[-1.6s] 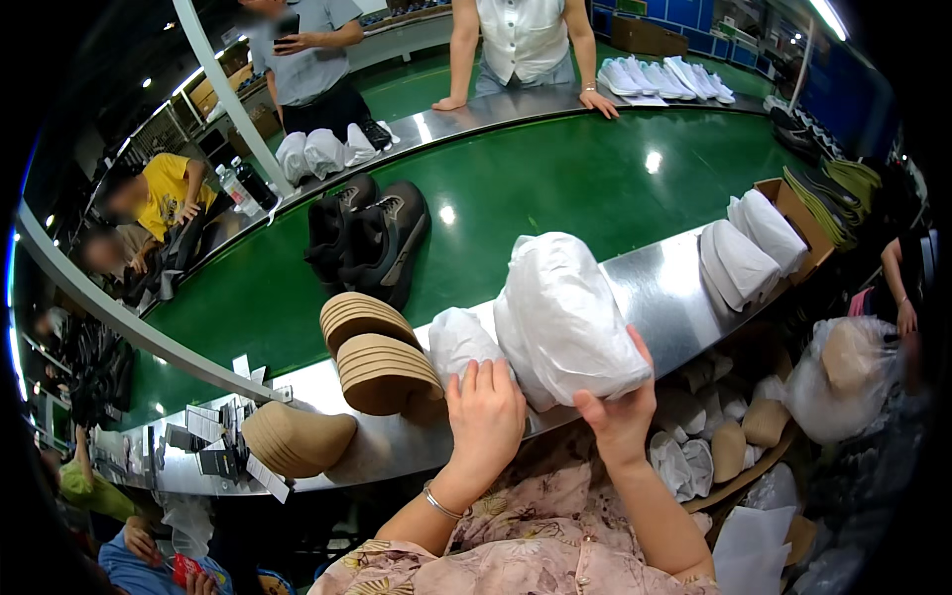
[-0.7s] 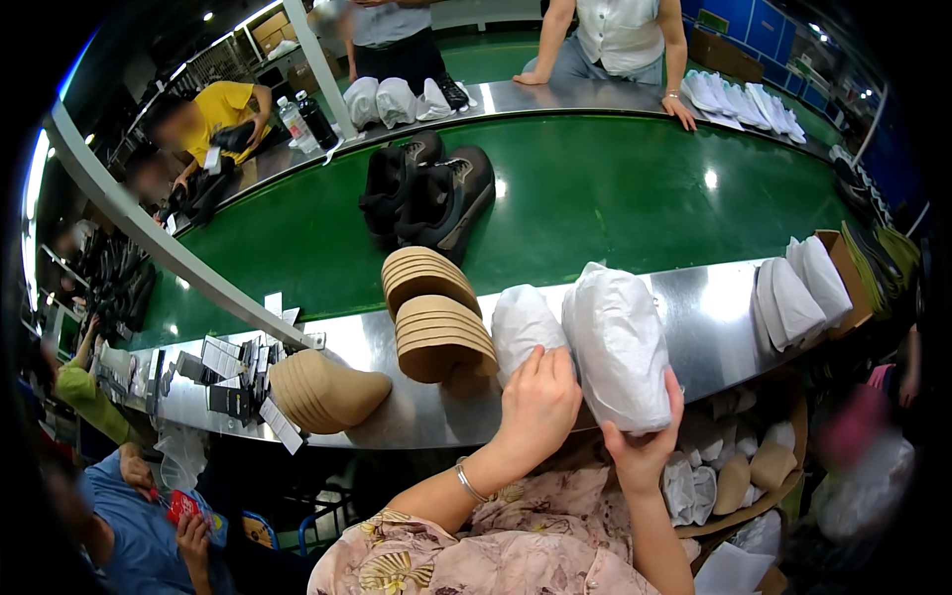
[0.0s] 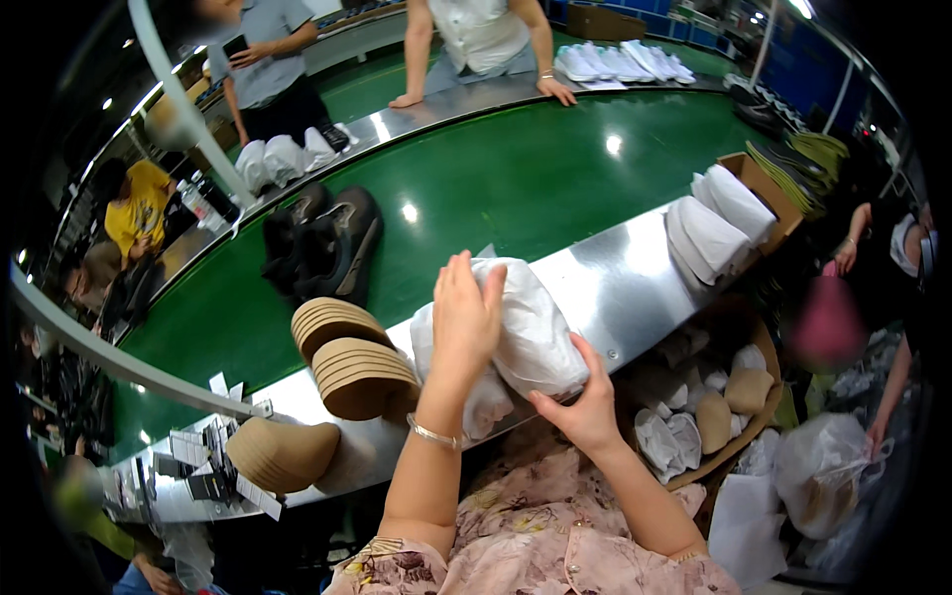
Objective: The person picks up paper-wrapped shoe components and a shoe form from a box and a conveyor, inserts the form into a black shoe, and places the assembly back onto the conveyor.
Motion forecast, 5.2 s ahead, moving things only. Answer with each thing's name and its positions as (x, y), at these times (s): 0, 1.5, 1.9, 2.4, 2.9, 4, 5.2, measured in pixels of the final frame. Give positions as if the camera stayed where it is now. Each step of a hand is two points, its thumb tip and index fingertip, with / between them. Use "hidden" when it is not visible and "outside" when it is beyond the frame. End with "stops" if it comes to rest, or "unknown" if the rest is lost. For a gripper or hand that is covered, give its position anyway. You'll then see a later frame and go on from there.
large stack of white paper-wrapped shoe forms: (530, 327) (501, 310) stops
left hand: (497, 270)/(462, 252) (442, 209)/(408, 191) (668, 366)/(684, 309) (671, 427)/(681, 381) (638, 457)/(636, 416) (610, 405)/(601, 376) (643, 390)/(654, 373)
right hand: (535, 397)/(573, 338) (752, 478)/(771, 479) (758, 499)/(780, 504) (748, 507)/(772, 508) (722, 485)/(741, 475) (717, 348)/(718, 329) (677, 499)/(688, 498)

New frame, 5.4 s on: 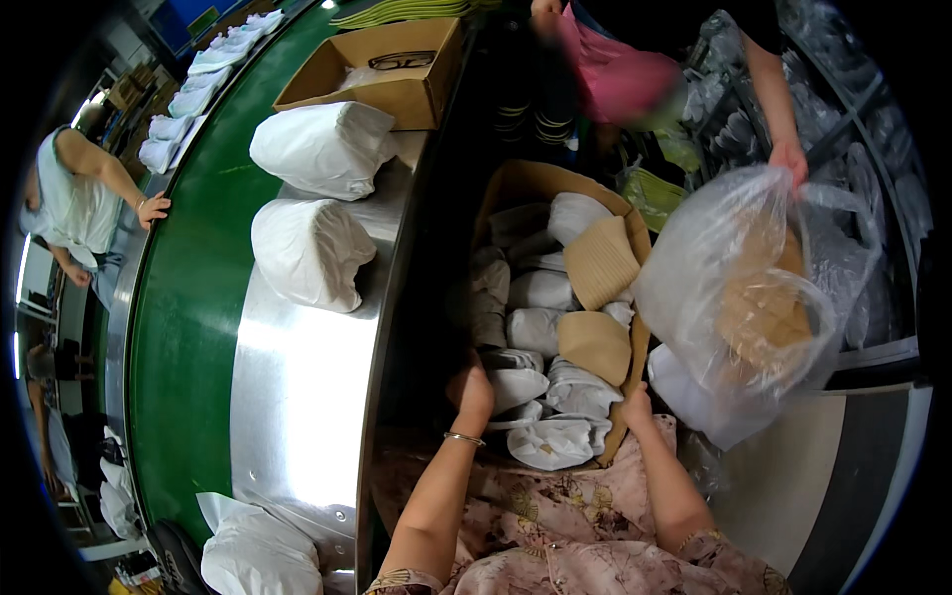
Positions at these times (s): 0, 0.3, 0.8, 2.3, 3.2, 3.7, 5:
large cardboard box of shoe forms: (550, 315) (548, 322) (553, 328) (556, 321) (531, 325) (529, 314) (528, 303)
left hand: (477, 376)/(473, 350) (487, 385)/(482, 359) (494, 351)/(473, 326) (501, 363)/(479, 331) (417, 365)/(413, 361) (418, 356)/(408, 341) (519, 404)/(504, 368)
right hand: (625, 401)/(637, 388) (627, 404)/(641, 387) (627, 411)/(638, 393) (626, 412)/(641, 393) (602, 400)/(615, 381) (604, 390)/(617, 381) (555, 350)/(554, 321)

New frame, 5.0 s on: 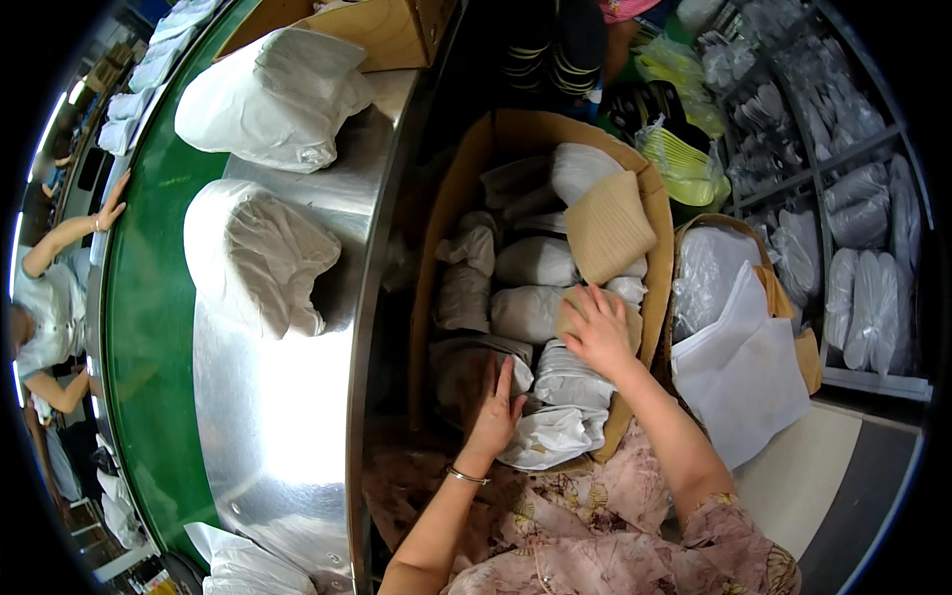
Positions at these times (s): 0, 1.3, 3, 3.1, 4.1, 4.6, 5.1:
cardboard shoe form wrapped in white paper: (469, 245) (455, 243) outside outside outside outside outside
left hand: (523, 399)/(508, 360) (452, 320)/(455, 320) (470, 560)/(450, 568) (452, 562)/(437, 565) (298, 547)/(291, 536) (473, 579)/(436, 514) (482, 581)/(455, 567)
right hand: (566, 337)/(567, 305) (467, 269)/(470, 228) (542, 533)/(538, 497) (544, 531)/(540, 491) (552, 568)/(527, 537) (539, 555)/(541, 511) (500, 561)/(535, 562)

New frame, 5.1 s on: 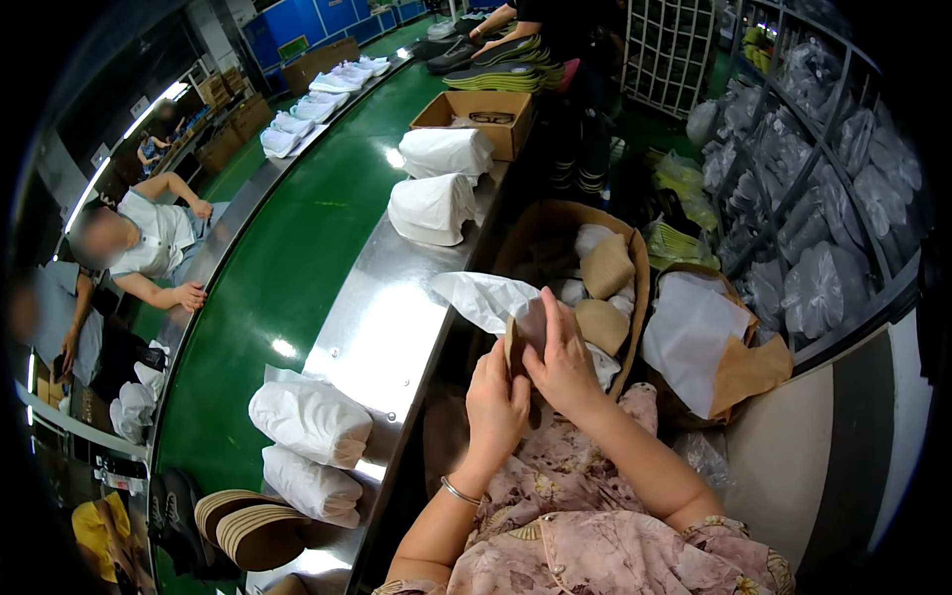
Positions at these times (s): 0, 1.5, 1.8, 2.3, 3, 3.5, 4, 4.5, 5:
cardboard shoe form wrapped in white paper: (521, 327) (504, 411) (507, 414) (498, 372) (519, 331) (498, 333) (529, 301) (541, 301) (521, 309)
left hand: (516, 374)/(506, 336) (479, 354)/(504, 347) (484, 357)/(510, 358) (509, 346)/(507, 327) (508, 345)/(514, 334) (499, 343)/(498, 333) (508, 367)/(513, 371) (525, 369)/(521, 348) (516, 373)/(513, 363)
right hand: (530, 347)/(549, 291) (581, 386)/(549, 379) (577, 400)/(546, 388) (542, 359)/(523, 349) (505, 350)/(495, 316) (514, 370)/(518, 318) (551, 329)/(558, 280) (544, 332)/(565, 291) (524, 343)/(550, 302)

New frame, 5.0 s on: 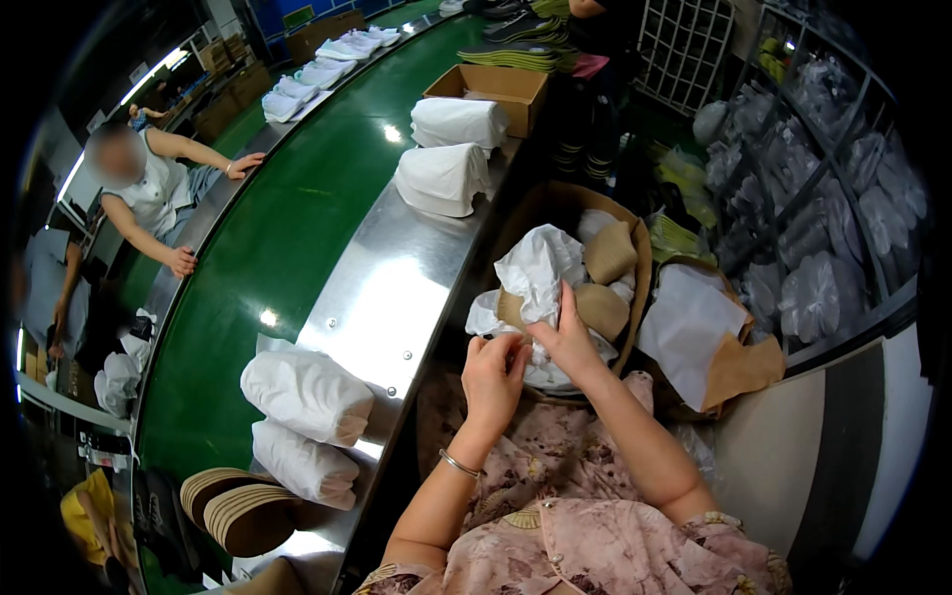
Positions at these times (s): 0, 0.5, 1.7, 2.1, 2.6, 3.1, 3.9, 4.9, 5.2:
cardboard shoe form wrapped in white paper: (533, 286) (533, 290) (507, 294) (510, 293) (509, 291) (506, 302) (507, 367) (503, 348) (526, 361)
left hand: (525, 351)/(523, 340) (531, 351)/(527, 347) (509, 354)/(484, 315) (510, 366)/(492, 314) (521, 365)/(498, 318) (437, 345)/(466, 321) (459, 363)/(486, 339) (484, 351)/(486, 316) (469, 368)/(496, 347)
right hand: (533, 321)/(560, 281) (539, 316)/(551, 282) (524, 344)/(528, 300) (520, 355)/(543, 291) (512, 366)/(516, 303) (540, 223)/(546, 207) (574, 375)/(518, 287) (557, 308)/(533, 296) (576, 316)/(542, 313)

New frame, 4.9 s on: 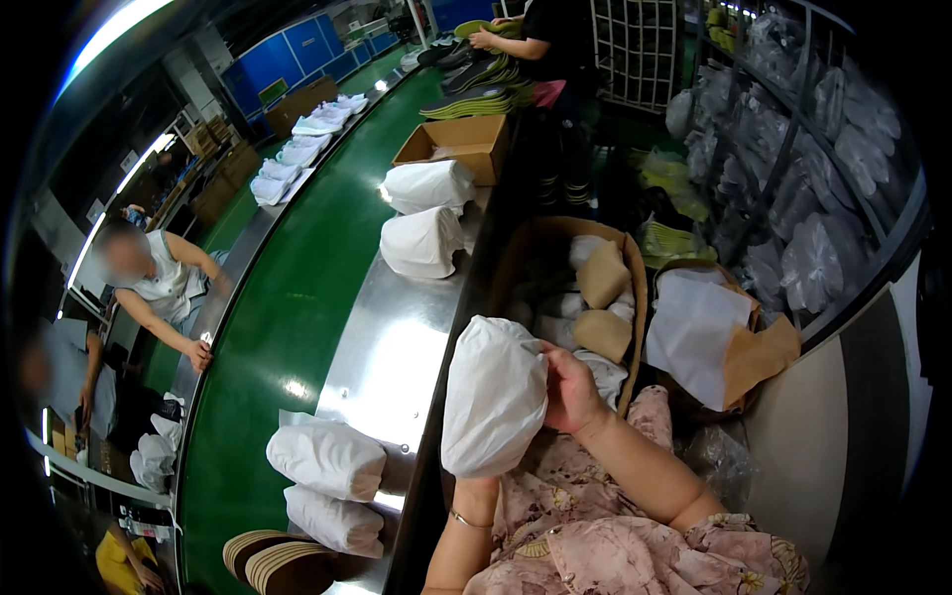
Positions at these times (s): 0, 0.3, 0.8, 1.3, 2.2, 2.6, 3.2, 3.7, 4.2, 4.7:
cardboard shoe form wrapped in white paper: (494, 396) (519, 404) (536, 373) (558, 406) (534, 464) (527, 444) (665, 386) (644, 400) (602, 393) (584, 403)
left hand: (478, 402)/(477, 368) (470, 418)/(493, 394) (501, 403)/(515, 388) (537, 387)/(512, 362) (514, 435)/(526, 424) (505, 413)/(524, 416) (554, 421)/(549, 412) (583, 423)/(584, 421) (572, 419)/(565, 403) (550, 400)/(551, 392)
right hand: (538, 350)/(512, 344) (555, 355)/(524, 357) (585, 328)/(554, 331) (593, 338)/(575, 334) (556, 415)/(548, 417) (539, 477)/(540, 427) (680, 398)/(669, 394) (684, 392)/(641, 402) (633, 365)/(604, 389) (610, 378)/(607, 390)

